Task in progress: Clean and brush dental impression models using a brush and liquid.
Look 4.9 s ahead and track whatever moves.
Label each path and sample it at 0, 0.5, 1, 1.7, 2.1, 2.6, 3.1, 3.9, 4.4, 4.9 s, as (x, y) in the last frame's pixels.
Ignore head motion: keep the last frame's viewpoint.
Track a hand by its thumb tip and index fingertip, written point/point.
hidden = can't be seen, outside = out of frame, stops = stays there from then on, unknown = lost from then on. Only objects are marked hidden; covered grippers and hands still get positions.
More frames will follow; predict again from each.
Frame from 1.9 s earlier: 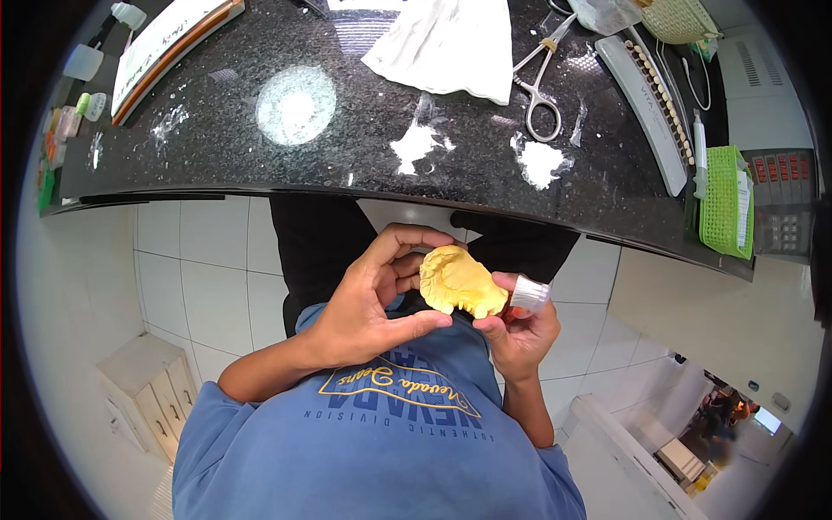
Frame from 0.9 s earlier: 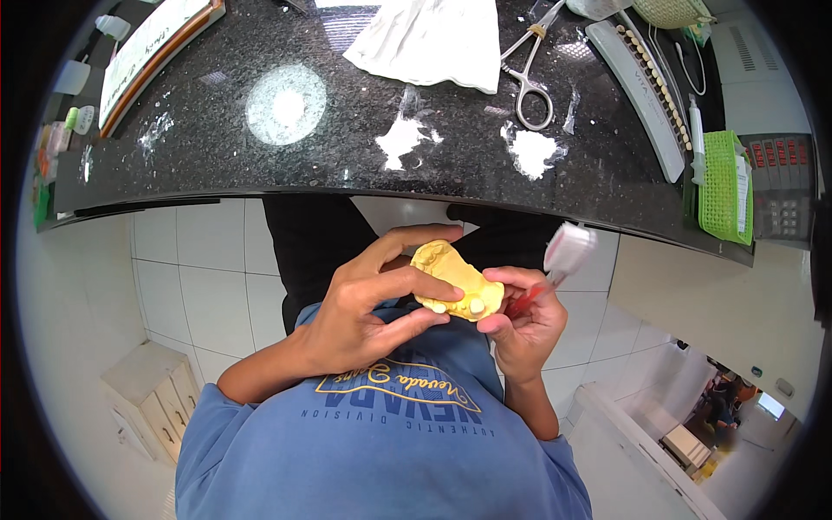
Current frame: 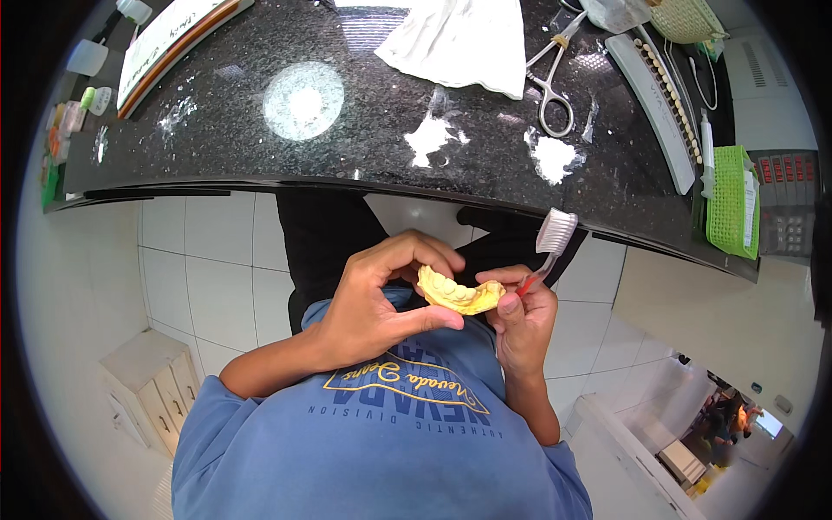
yellow dental model: (459, 294) (430, 266) (404, 265) (403, 263) (400, 262) (394, 267) (401, 286) (399, 287) (407, 315) outside
red-handled toothbrush: (534, 276) (494, 288) (456, 287) (456, 296) (473, 296) (503, 295) (464, 303) (488, 306) (696, 169) outside
left hand: (459, 325)/(451, 270) (393, 218)/(450, 215) (371, 203)/(442, 247) (340, 202)/(440, 240) (348, 209)/(438, 239) (335, 228)/(434, 239) (327, 239)/(450, 261) (352, 230)/(437, 264) (432, 419)/(498, 256) unknown
right hand: (501, 298)/(483, 279) (474, 306)/(478, 274) (459, 301)/(459, 278) (460, 306)/(456, 278) (475, 302)/(471, 277) (495, 298)/(497, 273) (457, 311)/(452, 282) (491, 315)/(491, 290) (699, 197)/(714, 160) outside

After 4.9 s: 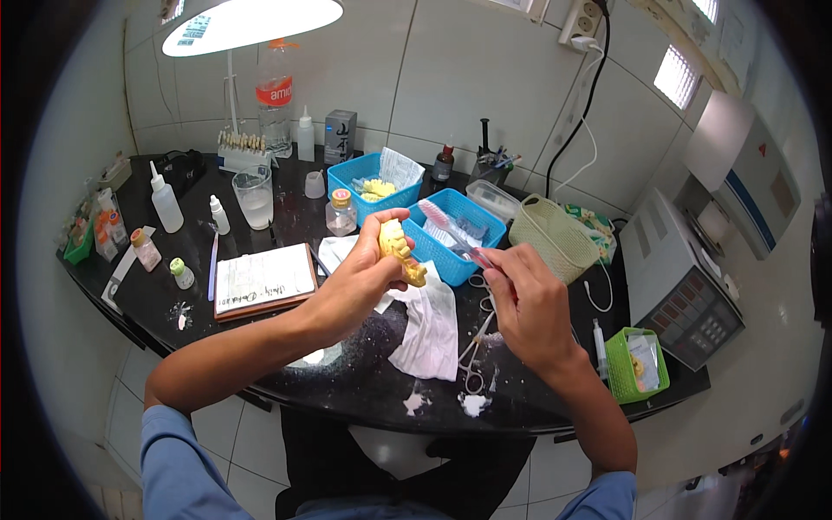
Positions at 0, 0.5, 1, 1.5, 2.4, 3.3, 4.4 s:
yellow dental model: (399, 252) (390, 249) (393, 251) (386, 248) (386, 254) (428, 295) (437, 289)
red-handled toothbrush: (478, 256) (463, 277) (457, 298) (466, 286) (483, 265) (481, 284) (494, 272)
left hand: (402, 269)/(411, 216) (407, 276)/(387, 230) (395, 273)/(399, 224) (394, 273)/(379, 237) (404, 272)/(383, 240) (437, 319)/(432, 265) (430, 296)/(435, 253)
right hand: (490, 273)/(487, 255) (473, 301)/(469, 264) (474, 312)/(468, 274) (472, 309)/(465, 273) (488, 294)/(485, 261) (460, 312)/(455, 303) (473, 298)/(465, 295)

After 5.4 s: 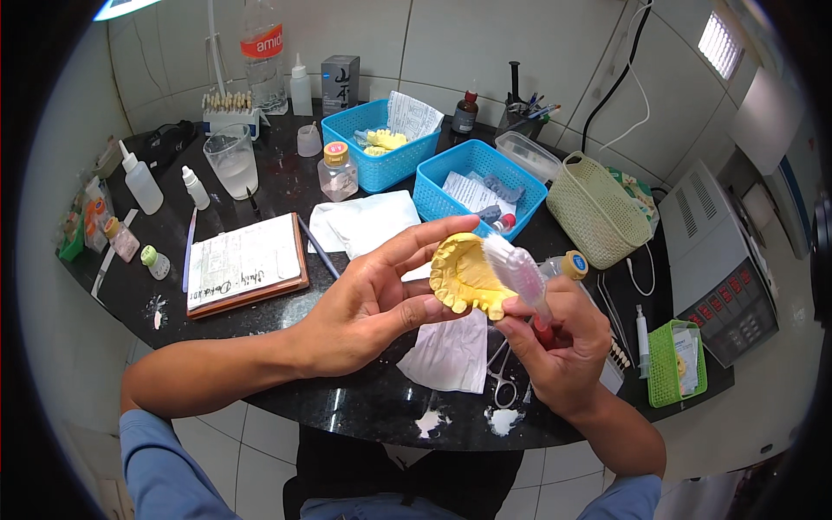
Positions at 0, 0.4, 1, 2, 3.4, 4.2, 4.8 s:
yellow dental model: (468, 274) (466, 277) (464, 277) (465, 293) (464, 302) (467, 303) (419, 232)
red-handled toothbrush: (541, 316) (540, 322) (540, 325) (547, 278) (526, 303) (534, 298) (518, 265)
left hand: (453, 307)/(466, 218) (454, 313)/(469, 218) (453, 320)/(469, 215) (458, 311)/(459, 245) (459, 319)/(461, 278) (446, 336)/(464, 256) (426, 272)/(425, 226)
right hand: (496, 325)/(512, 301) (499, 327)/(510, 304) (507, 325)/(512, 303) (497, 323)/(508, 284) (493, 342)/(493, 284) (492, 334)/(506, 276) (515, 295)/(510, 285)

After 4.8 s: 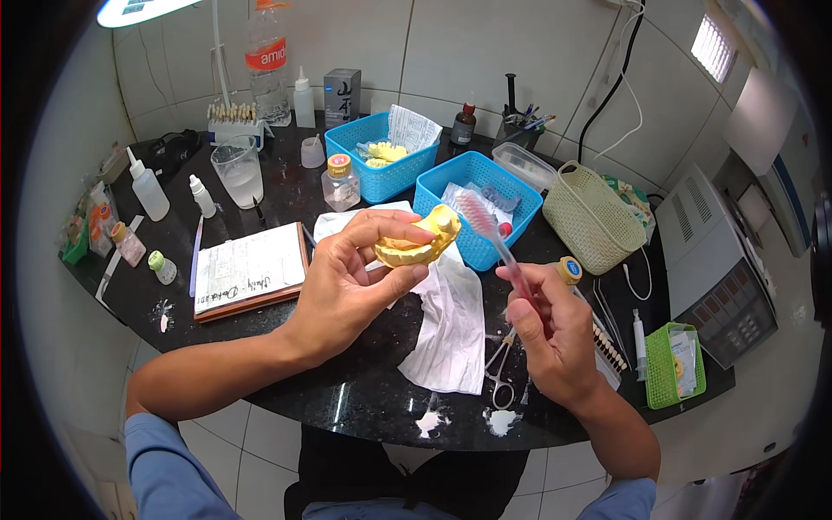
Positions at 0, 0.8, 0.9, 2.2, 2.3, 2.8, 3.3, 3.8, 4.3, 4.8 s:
yellow dental model: (419, 239) (408, 233) (413, 237) (403, 226) (421, 238) (455, 309) (458, 317) (429, 257) (409, 239) (412, 245)
red-handled toothbrush: (514, 270) (503, 273) (491, 291) (518, 263) (548, 255) (519, 302) (512, 316) (516, 274) (485, 288) (497, 279)
left hand: (426, 277)/(425, 234) (417, 272)/(404, 213) (416, 274)/(407, 216) (416, 257)/(400, 218) (425, 267)/(409, 217) (448, 309)/(459, 271) (448, 310)/(460, 275) (431, 282)/(436, 254) (416, 257)/(415, 237) (425, 270)/(429, 233)
right hand: (511, 299)/(507, 290) (512, 298)/(504, 272) (508, 300)/(500, 274) (527, 282)/(522, 259) (538, 278)/(536, 252) (492, 352)/(481, 311) (486, 357)/(484, 320) (516, 298)/(514, 275) (498, 312)/(491, 281) (509, 298)/(505, 264)

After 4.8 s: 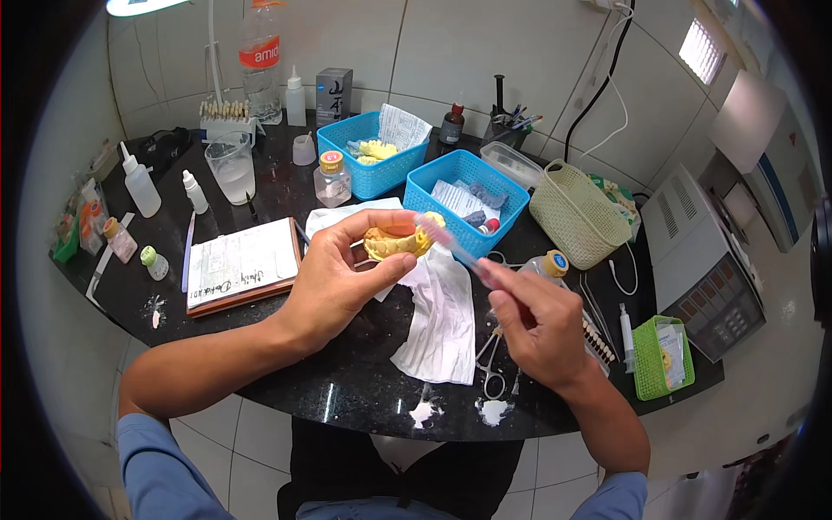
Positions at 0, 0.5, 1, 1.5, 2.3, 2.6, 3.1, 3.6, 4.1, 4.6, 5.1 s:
yellow dental model: (402, 239) (397, 243) (445, 296) (449, 302) (434, 283) (434, 279) (420, 258) (423, 261) (420, 258) stops
red-handled toothbrush: (485, 272) (486, 272) (511, 269) (509, 285) (521, 279) (497, 291) (498, 281) (495, 281) (504, 269) (489, 289) (494, 272)
left hand: (415, 263)/(418, 228) (412, 266)/(413, 230) (437, 322)/(455, 294) (432, 327)/(456, 302) (416, 261)/(443, 247) (408, 251)/(442, 242) (398, 229)/(439, 230) (396, 229)/(437, 231) (397, 225)/(433, 230) (401, 223)/(430, 224) (396, 219)/(424, 225)
right hand: (496, 290)/(492, 257) (498, 290)/(495, 261) (489, 302)/(483, 269) (483, 317)/(480, 290) (517, 294)/(505, 279) (503, 303)/(494, 279) (508, 296)/(502, 267) (497, 300)/(494, 266) (504, 290)/(502, 258) stops

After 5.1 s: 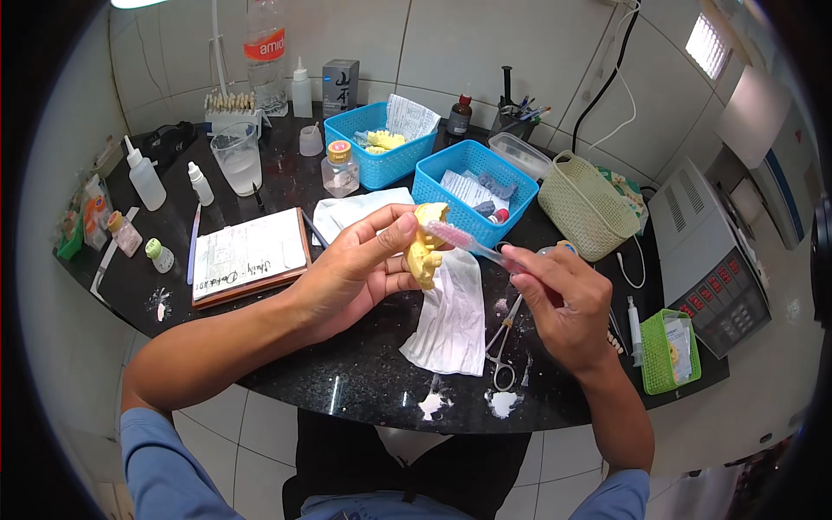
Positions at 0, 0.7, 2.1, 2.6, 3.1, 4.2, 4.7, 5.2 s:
yellow dental model: (425, 244) (427, 241) (416, 257) (431, 274) (449, 294) (433, 276) (432, 267) (440, 270)
red-handled toothbrush: (506, 261) (508, 261) (504, 330) stops
left hand: (406, 208)/(433, 214) (406, 208)/(439, 210) (424, 251)/(413, 253) (434, 279)/(419, 275) (439, 277)/(449, 281) (441, 298)/(445, 262) stops
right hand: (515, 280)/(512, 251) (510, 279)/(509, 250) (621, 294)/(623, 297) (561, 322)/(570, 319) (475, 315)/(486, 299) (605, 228)/(620, 222) (599, 223)/(629, 215) (609, 216)/(634, 215)

